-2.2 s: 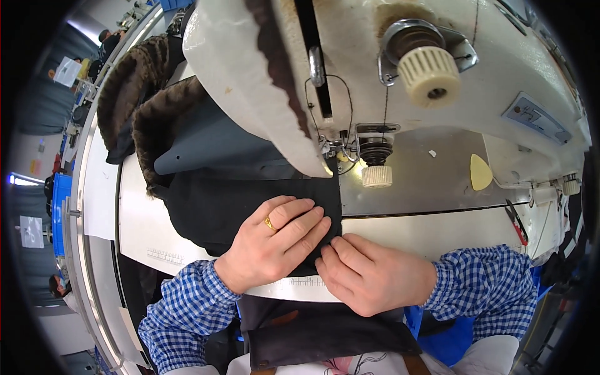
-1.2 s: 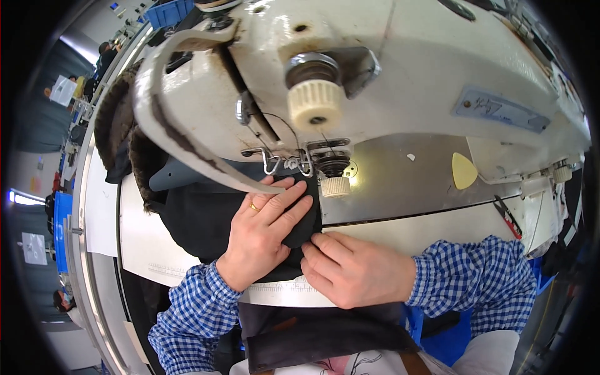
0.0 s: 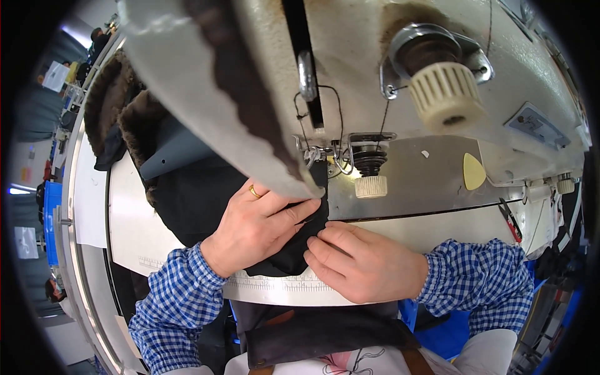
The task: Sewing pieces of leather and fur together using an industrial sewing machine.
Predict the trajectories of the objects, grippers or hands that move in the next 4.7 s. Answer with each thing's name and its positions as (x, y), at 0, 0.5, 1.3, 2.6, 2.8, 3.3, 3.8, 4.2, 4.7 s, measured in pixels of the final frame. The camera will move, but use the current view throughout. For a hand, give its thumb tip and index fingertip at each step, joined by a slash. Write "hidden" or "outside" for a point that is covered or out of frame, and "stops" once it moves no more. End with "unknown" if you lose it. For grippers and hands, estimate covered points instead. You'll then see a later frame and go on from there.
black and blue-gray leather piece with brown fur trim: (211, 178) (220, 167) (215, 154) (201, 163) (202, 164) (194, 149) (154, 186) (175, 204) (200, 176)
left hand: (294, 228)/(315, 203) (299, 220)/(320, 200) (294, 192)/(311, 174) (287, 186)/(300, 175) (266, 195)/(280, 171) (257, 192)/(274, 178) (256, 192)/(285, 177) (274, 206)/(293, 181) (290, 208)/(300, 181)
right hand: (333, 273)/(322, 254) (337, 273)/(324, 256) (289, 265)/(277, 265) (305, 277)/(303, 262) (306, 278)/(293, 264) (322, 282)/(301, 278) (319, 280)/(298, 274) (311, 279)/(294, 266) (309, 271)/(292, 256)

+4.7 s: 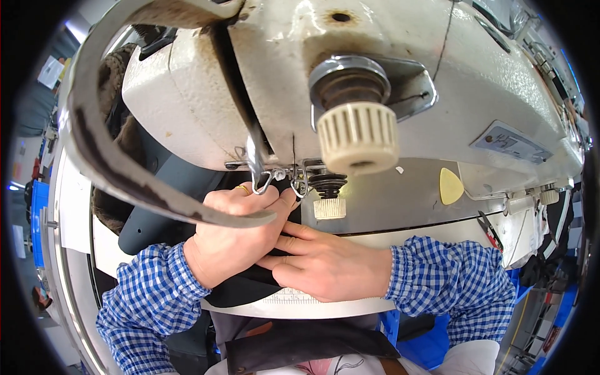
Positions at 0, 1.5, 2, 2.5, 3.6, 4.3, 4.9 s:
black and blue-gray leather piece with brown fur trim: (187, 187) (206, 225) (210, 215) (208, 220) (205, 214) (190, 234) (196, 195)
left hand: (273, 221)/(283, 196) (261, 285)/(285, 248) (257, 285)/(280, 245) (237, 299)/(264, 268) (250, 282)/(281, 247) (255, 264)/(284, 226) (259, 242)/(280, 211)
right hand: (291, 282)/(274, 267) (311, 320)/(309, 307) (315, 319)/(305, 302) (300, 320)/(285, 303) (316, 324)/(301, 307) (308, 308)/(298, 287) (303, 281)/(293, 264)

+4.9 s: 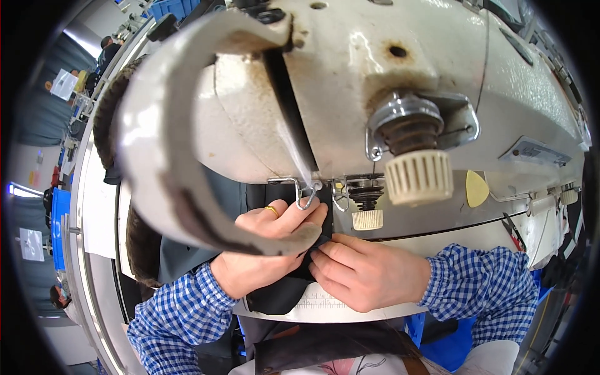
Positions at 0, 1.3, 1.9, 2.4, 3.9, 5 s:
black and blue-gray leather piece with brown fur trim: (234, 202) (252, 200) (242, 222) (243, 222) (258, 171) (226, 193)
left hand: (298, 246)/(319, 215) (336, 255)/(331, 242) (301, 265)/(331, 238) (305, 269)/(331, 240) (324, 213)/(327, 191) (301, 229)/(321, 210)
right hand: (341, 282)/(331, 266) (364, 300)/(346, 283) (350, 308)/(347, 289) (350, 306)/(346, 291) (358, 274)/(340, 269) (335, 298)/(331, 280)

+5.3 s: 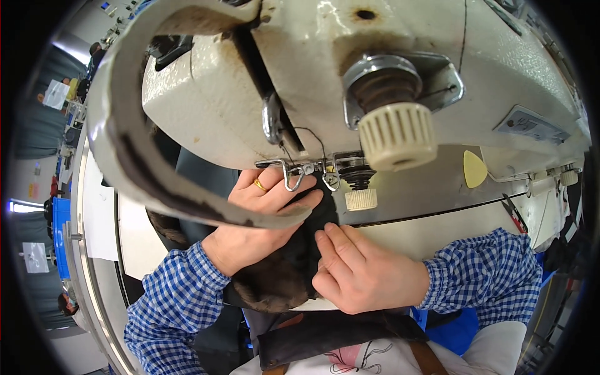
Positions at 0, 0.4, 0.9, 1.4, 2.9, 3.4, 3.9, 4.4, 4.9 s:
black and blue-gray leather piece with brown fur trim: (217, 183) (209, 226) (211, 214) (215, 181) (256, 264) (210, 191) (210, 194) (207, 199) (212, 203)
left hand: (293, 216)/(314, 195) (297, 216)/(321, 193) (293, 220)/(318, 198) (296, 210)/(315, 185) (264, 213)/(302, 189) (306, 218)/(309, 192) (302, 213)/(315, 183) (304, 215)/(310, 190) (309, 199)/(318, 184)
right hand: (333, 276)/(333, 253) (336, 279)/(331, 260) (328, 289)/(321, 265) (329, 279)/(318, 249) (329, 281)/(320, 255) (332, 277)/(327, 254) (329, 276)/(320, 249) (328, 278)/(310, 247) (316, 271)/(307, 243)

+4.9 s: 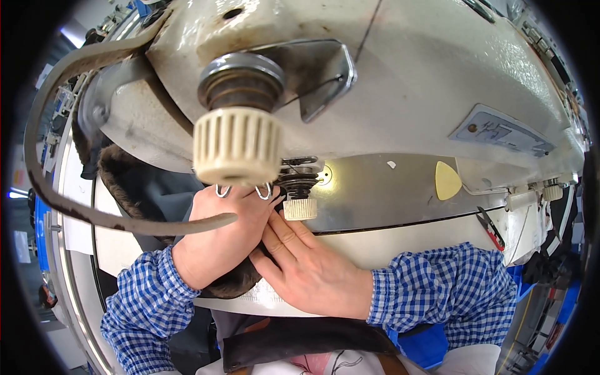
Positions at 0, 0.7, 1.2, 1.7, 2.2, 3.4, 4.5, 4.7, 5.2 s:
black and blue-gray leather piece with brown fur trim: (173, 202) (197, 204) (177, 210) (198, 232) (188, 239) (192, 221) (177, 226) (188, 228) (182, 218)
left hand: (268, 202)/(277, 188) (186, 236)/(192, 191) (229, 280)/(232, 260) (264, 255)/(262, 232) (255, 250)/(262, 235) (250, 254)/(272, 216) (256, 234)/(265, 199) (259, 236)/(262, 210) (262, 216)/(259, 205)
right hand: (273, 276)/(264, 247) (274, 280)/(255, 255) (258, 319)/(244, 311) (294, 314)/(276, 295) (298, 306)/(285, 282) (305, 276)/(289, 253) (296, 254)/(285, 230) (301, 261)/(290, 240) (302, 235)/(289, 217)

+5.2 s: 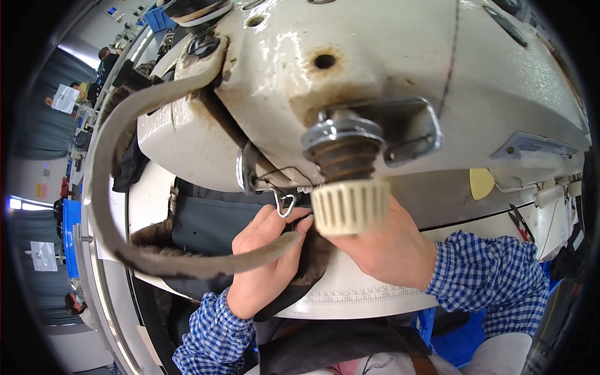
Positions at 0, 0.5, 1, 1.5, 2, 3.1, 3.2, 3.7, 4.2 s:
left hand: (306, 224)/(302, 213) (300, 219)/(304, 208) (310, 235)/(315, 216) (309, 246)/(323, 223) (306, 237)/(317, 217) (289, 219)/(298, 209) (293, 221)/(302, 210) (299, 212)/(296, 205) (303, 213)/(305, 207)
right hand: (344, 240)/(331, 223) (346, 248)/(332, 227) (347, 256)/(332, 234) (357, 251)/(350, 236) (354, 245)/(353, 234) (327, 243)/(319, 223) (332, 242)/(328, 223) (341, 250)/(340, 236) unknown

